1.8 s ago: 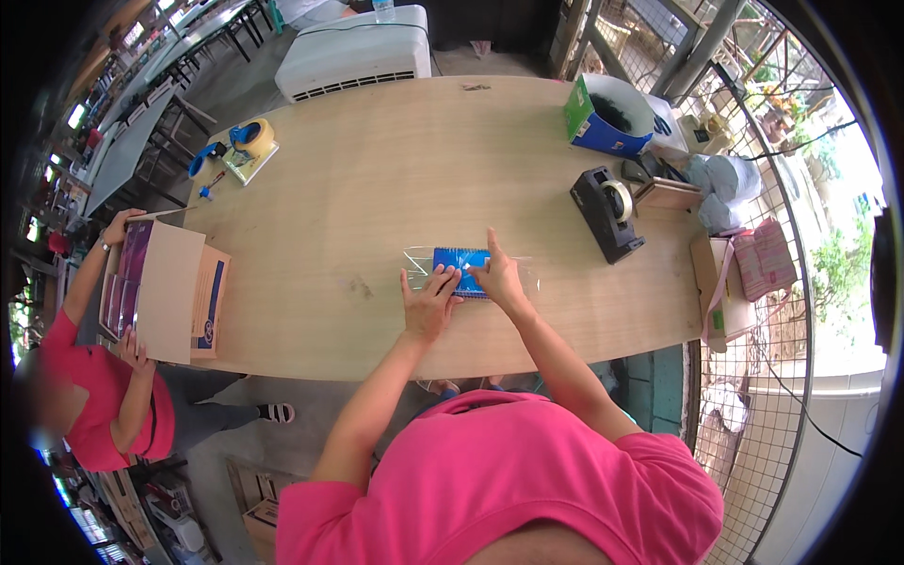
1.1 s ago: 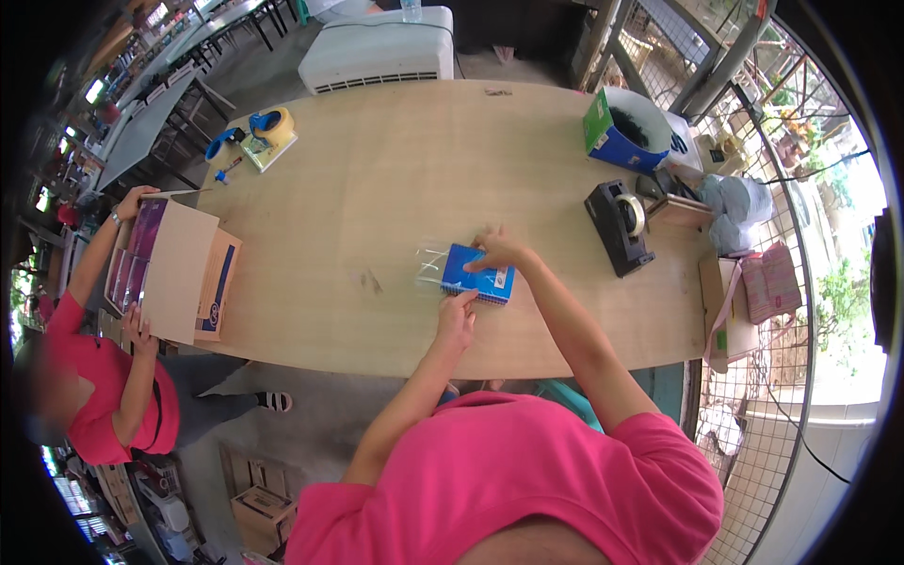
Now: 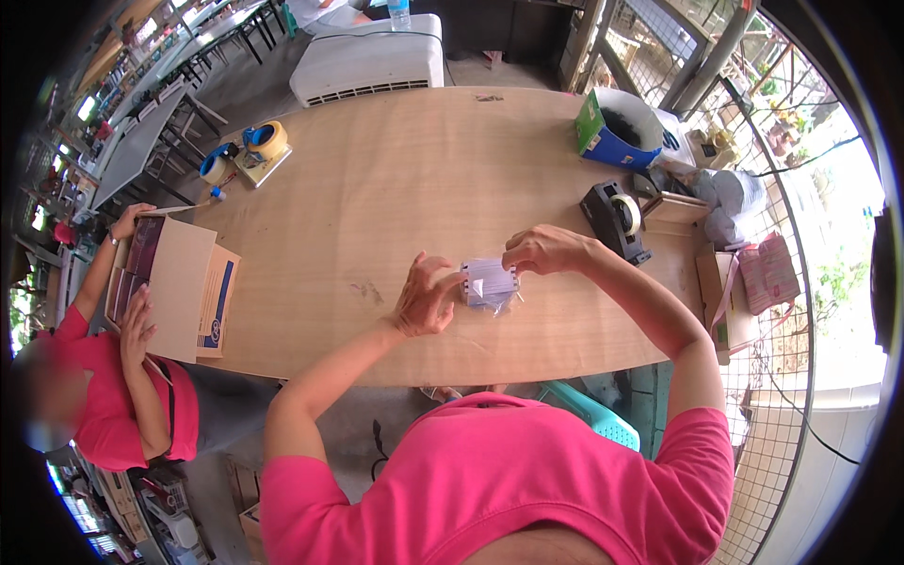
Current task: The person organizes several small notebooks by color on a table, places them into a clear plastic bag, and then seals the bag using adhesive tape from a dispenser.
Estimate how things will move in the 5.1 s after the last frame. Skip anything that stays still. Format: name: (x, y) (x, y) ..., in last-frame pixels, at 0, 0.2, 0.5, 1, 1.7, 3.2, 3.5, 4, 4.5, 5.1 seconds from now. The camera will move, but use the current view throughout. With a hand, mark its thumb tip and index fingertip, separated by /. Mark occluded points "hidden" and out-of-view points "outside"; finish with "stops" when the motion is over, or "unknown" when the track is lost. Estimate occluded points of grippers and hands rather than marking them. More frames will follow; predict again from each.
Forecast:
stack of small spiral notebooks in clear plastic: (490, 282) (487, 281) (491, 281) (490, 280) (487, 282) (499, 282) (499, 281) (490, 282) (472, 293) (472, 293)
left hand: (448, 302)/(454, 275) (451, 307)/(449, 279) (453, 309)/(487, 284) (466, 307)/(491, 283) (488, 279)/(480, 263) (493, 284)/(488, 280) (501, 294)/(503, 237) (492, 308)/(466, 255) (443, 287)/(450, 242) (490, 321)/(432, 282)
right hand: (518, 273)/(512, 269) (515, 276)/(512, 271) (520, 276)/(519, 270) (490, 281)/(485, 240) (503, 279)/(496, 272) (506, 291)/(511, 308) (492, 307)/(506, 314) (489, 308)/(495, 261) (528, 279)/(528, 253) (494, 330)/(511, 264)

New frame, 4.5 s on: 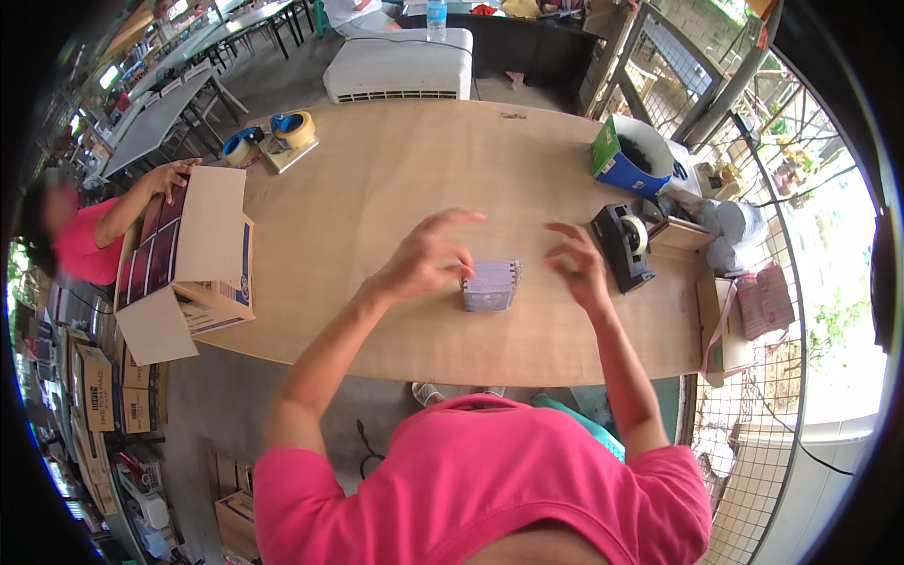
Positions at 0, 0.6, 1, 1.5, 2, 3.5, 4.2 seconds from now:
left hand: (461, 282)/(474, 239) (501, 322)/(450, 278) (497, 332)/(485, 294) (461, 346)/(503, 307) (492, 318)/(503, 297) (486, 292)/(488, 282) (491, 295)/(489, 292)
right hand: (542, 282)/(544, 258) (507, 327)/(528, 266) (531, 310)/(524, 296) (510, 287)/(511, 279) (491, 283)/(491, 249) (536, 300)/(535, 278) (642, 288)/(637, 294)

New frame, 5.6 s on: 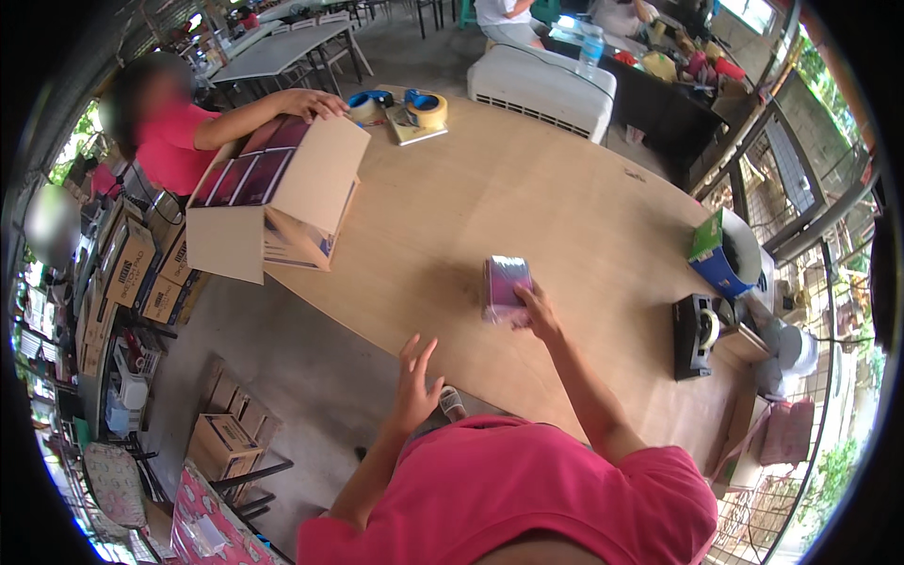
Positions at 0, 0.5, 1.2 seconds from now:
stack of small spiral notebooks in clear plastic: (507, 290) (402, 186) (402, 186)
left hand: (446, 380)/(441, 342) (316, 314)/(309, 280) (407, 521)/(397, 499)
right hand: (517, 281)/(514, 274) (457, 298)/(461, 290) (370, 477)/(371, 476)

